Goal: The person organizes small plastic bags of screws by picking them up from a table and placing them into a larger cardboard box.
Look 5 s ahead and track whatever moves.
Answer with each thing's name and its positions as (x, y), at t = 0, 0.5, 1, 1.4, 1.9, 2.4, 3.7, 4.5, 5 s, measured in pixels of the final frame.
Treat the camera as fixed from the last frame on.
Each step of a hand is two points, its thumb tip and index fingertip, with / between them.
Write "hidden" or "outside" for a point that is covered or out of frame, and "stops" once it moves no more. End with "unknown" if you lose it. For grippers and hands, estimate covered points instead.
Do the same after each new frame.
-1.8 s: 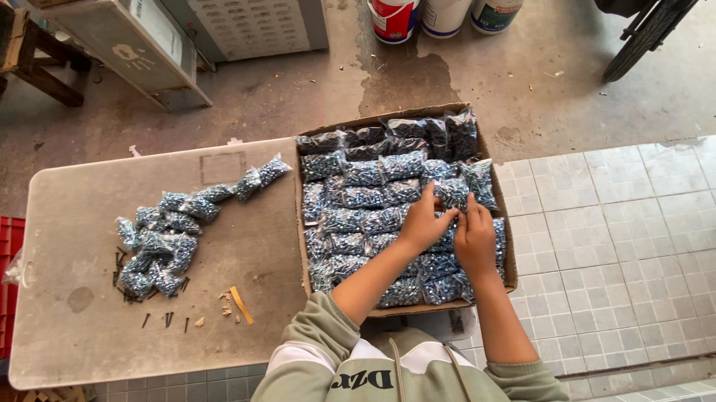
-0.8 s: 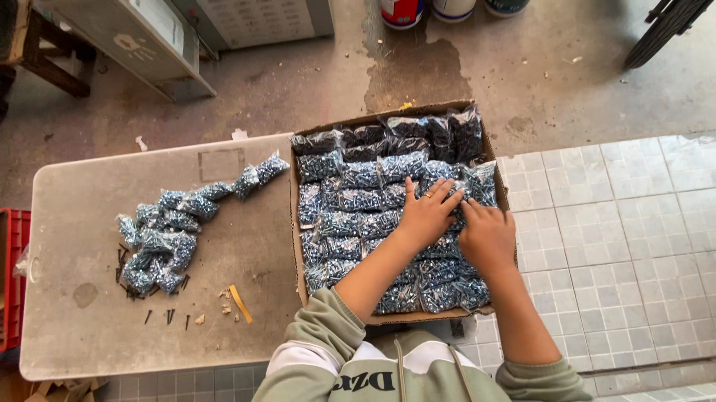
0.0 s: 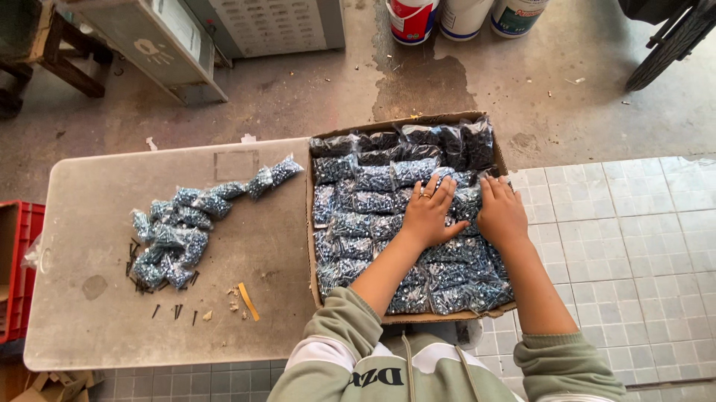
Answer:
small plastic bag of silver screws: (261, 182) (261, 182) (261, 182) (261, 186) (253, 204) (246, 210) (468, 171) (477, 173) (479, 174)
left hand: (472, 229)/(458, 184) (339, 216)/(326, 190) (237, 195)/(233, 194) (240, 182)/(238, 185) (230, 195)/(230, 199) (228, 219)/(226, 216) (478, 171)/(470, 151) (482, 182)/(487, 158) (474, 189)/(483, 162)
right hand: (488, 211)/(482, 182) (335, 211)/(329, 195) (231, 196)/(248, 180) (237, 175)/(256, 163) (224, 194)/(250, 185) (230, 205)/(241, 201) (481, 168)/(488, 156) (478, 190)/(483, 168) (476, 196)/(481, 172)

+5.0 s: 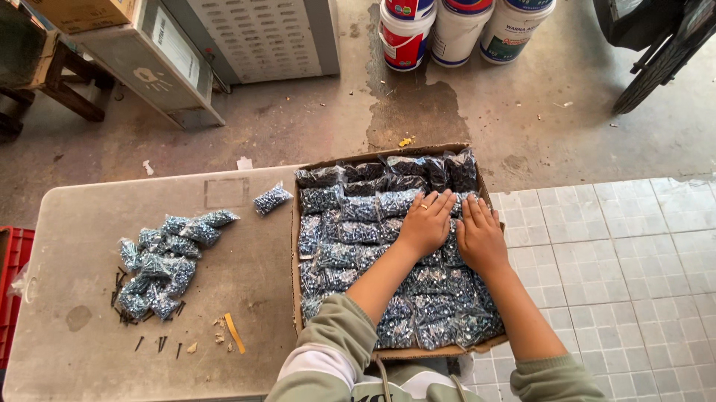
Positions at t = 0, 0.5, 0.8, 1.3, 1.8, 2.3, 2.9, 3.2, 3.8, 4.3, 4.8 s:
small plastic bag of silver screws: (200, 232) (200, 232) (200, 232) (200, 232) (201, 234) (217, 245) (233, 286) (276, 273) (311, 217) (309, 221) (307, 221)
left hand: (454, 218)/(462, 192) (409, 257)/(399, 228) (366, 285)/(357, 252) (230, 312)/(220, 293) (186, 245)/(178, 239) (206, 240)/(205, 245) (215, 287)/(215, 276) (266, 281)/(264, 270) (300, 244)/(299, 219) stops
right hand: (457, 224)/(462, 201) (412, 249)/(419, 226) (372, 259)/(377, 239) (210, 321)/(219, 297) (196, 254)/(204, 235) (194, 250)/(201, 242) (219, 299)/(233, 274) (271, 288)/(287, 259) (304, 240)/(306, 217) (308, 243)/(308, 217) (311, 242)/(314, 216)

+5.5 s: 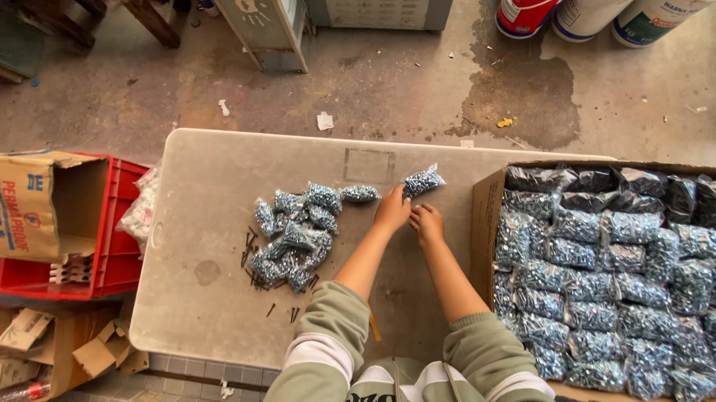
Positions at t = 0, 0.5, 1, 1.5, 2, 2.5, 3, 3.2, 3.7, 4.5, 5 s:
small plastic bag of silver screws: (422, 182) (418, 205) (393, 224) (493, 275) (506, 274) (505, 282) (505, 284) (507, 286) (510, 291) stops
small plastic bag of silver screws: (359, 193) (359, 193) (359, 193) (359, 193) (359, 193) (359, 193) (359, 193) (359, 193) (359, 193) (376, 244) (473, 287)
left hand: (414, 197)/(409, 181) (425, 197)/(413, 183) (398, 231)/(392, 214) (506, 318)/(490, 280) (510, 316)/(499, 292) (513, 314)/(500, 278) (509, 311)/(504, 273) (490, 324)/(490, 276) (377, 224)/(360, 220) (378, 234)/(379, 239) (485, 313)/(466, 280)
right hand: (413, 201)/(421, 202) (417, 186)/(418, 189) (389, 220)/(398, 217) (495, 286)/(504, 263) (508, 287)/(533, 269) (515, 300)/(508, 270) (508, 308)/(509, 267) (493, 286)/(496, 267) (371, 233)/(367, 204) (372, 242)/(374, 228) (476, 313)/(486, 292)

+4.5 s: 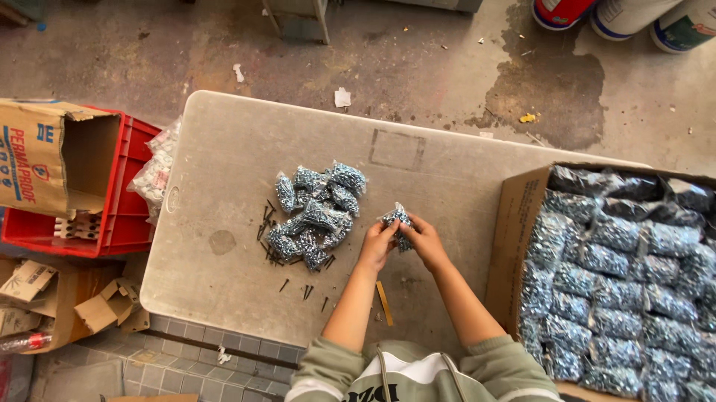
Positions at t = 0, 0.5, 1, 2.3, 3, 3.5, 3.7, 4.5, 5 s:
small plastic bag of silver screws: (397, 227) (495, 279) (529, 321) (534, 335) stops
small plastic bag of silver screws: (338, 230) (338, 230) (338, 230) (338, 230) (343, 238) (395, 266) (429, 274) (593, 233) (580, 223)
left hand: (406, 216)/(404, 221) (510, 306)/(491, 271) (531, 351)/(531, 320) (446, 309)/(439, 283) (350, 256)/(336, 245) (395, 277)/(393, 264) (439, 295)/(431, 282) (598, 271)/(593, 241) (566, 262)/(579, 225)
right hand: (397, 224)/(399, 210) (498, 305)/(510, 285) (540, 346)/(548, 326) (423, 316)/(421, 301) (330, 248)/(335, 215) (399, 267)/(411, 240) (439, 282)/(453, 259) (601, 250)/(613, 226) (576, 259)/(592, 228)

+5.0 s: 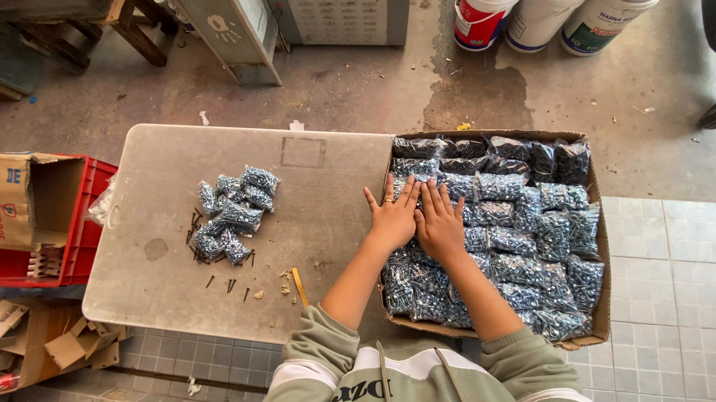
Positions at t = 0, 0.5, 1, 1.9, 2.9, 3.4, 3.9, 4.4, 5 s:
small plastic bag of silver screws: (241, 217) (241, 217) (241, 217) (228, 223) (322, 237) (416, 233) (415, 232) (419, 239) (417, 242)
left hand: (415, 219)/(420, 187) (415, 221)/(422, 185) (412, 222)/(416, 191) (221, 212)/(220, 212) (318, 241)/(314, 228) (412, 251)/(400, 227) (409, 244)/(417, 224) (412, 267)/(418, 237) (413, 267)/(419, 236)
right hand: (415, 213)/(421, 185) (413, 213)/(422, 186) (411, 216)/(424, 189) (212, 223)/(210, 203) (318, 234)/(321, 233) (419, 244)/(434, 232) (415, 241)/(422, 217) (419, 260)/(423, 233) (419, 260)/(426, 234)

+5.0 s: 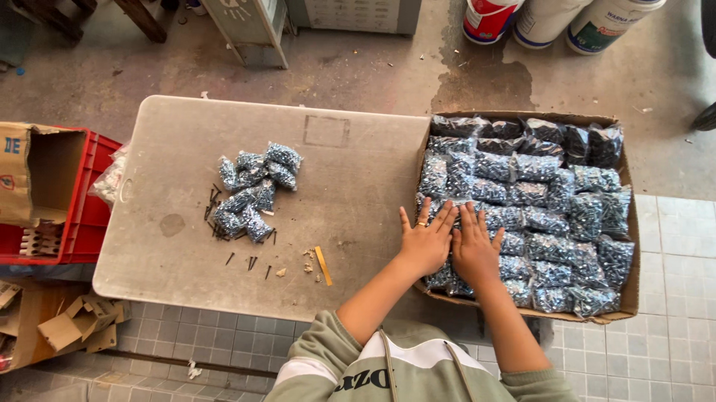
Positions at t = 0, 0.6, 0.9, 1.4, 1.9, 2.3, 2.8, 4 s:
small plastic bag of silver screws: (255, 224) (255, 224) (249, 224) (260, 229) (292, 225) (358, 214) (464, 218) (452, 221)
left hand: (451, 243)/(458, 212) (295, 222)/(283, 207) (239, 224)/(225, 222) (237, 221)/(237, 229) (277, 217)/(279, 215) (359, 213)/(354, 209) (471, 237)/(455, 218) (457, 280)/(458, 245)
right hand: (455, 237)/(461, 212) (288, 234)/(287, 219) (240, 225)/(247, 213) (234, 225)/(253, 224) (277, 230)/(288, 221) (359, 224)/(360, 209) (486, 220)/(479, 239) (464, 275)/(462, 248)

